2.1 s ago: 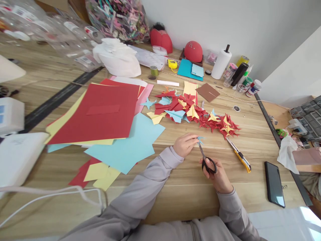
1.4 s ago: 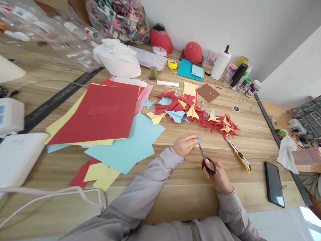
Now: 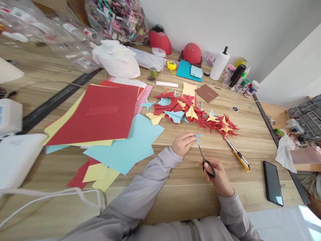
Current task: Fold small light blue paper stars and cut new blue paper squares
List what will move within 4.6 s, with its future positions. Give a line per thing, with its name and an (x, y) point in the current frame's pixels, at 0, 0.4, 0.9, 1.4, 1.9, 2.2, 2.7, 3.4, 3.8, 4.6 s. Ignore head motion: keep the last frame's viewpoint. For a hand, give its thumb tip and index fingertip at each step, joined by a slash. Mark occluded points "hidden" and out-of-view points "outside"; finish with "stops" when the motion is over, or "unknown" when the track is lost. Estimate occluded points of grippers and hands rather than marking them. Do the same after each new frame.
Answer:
black-handled scissors: (206, 163) (222, 155) (226, 153) stops
left hand: (195, 141)/(197, 140) (195, 140)/(196, 136) (196, 141)/(198, 138) (196, 142)/(199, 140) (194, 138)/(196, 136) (194, 136)/(194, 134) (195, 138)/(196, 136) (195, 136)/(196, 135) (197, 138)/(198, 137) (197, 139)/(198, 132)
right hand: (203, 162)/(199, 166) (218, 158)/(222, 153) (229, 157)/(229, 156) (200, 146)/(197, 141) (206, 144)/(205, 144) (215, 147)/(217, 155) (198, 141)/(199, 137) (204, 136)/(203, 137) (199, 137)/(198, 138) (199, 136)/(196, 135)

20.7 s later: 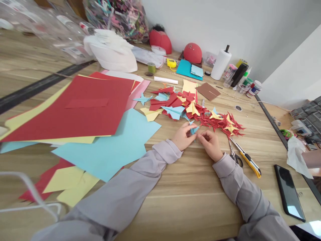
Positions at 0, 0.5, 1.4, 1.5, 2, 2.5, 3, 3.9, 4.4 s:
small light blue paper star: (194, 130) (195, 128) (200, 128) (199, 129) (201, 133) (198, 136) (197, 136) (194, 132) (194, 131)
left hand: (197, 135)/(199, 127) (198, 137)/(200, 123) (196, 130)/(197, 118) (195, 127)/(199, 120) (198, 137)/(206, 134) (201, 141)/(207, 134) (201, 140)/(206, 135) (197, 134)/(201, 130) (197, 133)/(200, 131)
right hand: (198, 135)/(200, 139) (198, 135)/(198, 134) (209, 128)/(209, 128) (208, 129)/(208, 128) (209, 128)/(209, 128) (209, 128)/(209, 128) (207, 129)/(207, 128) (200, 135)/(199, 135) (200, 135)/(199, 135)

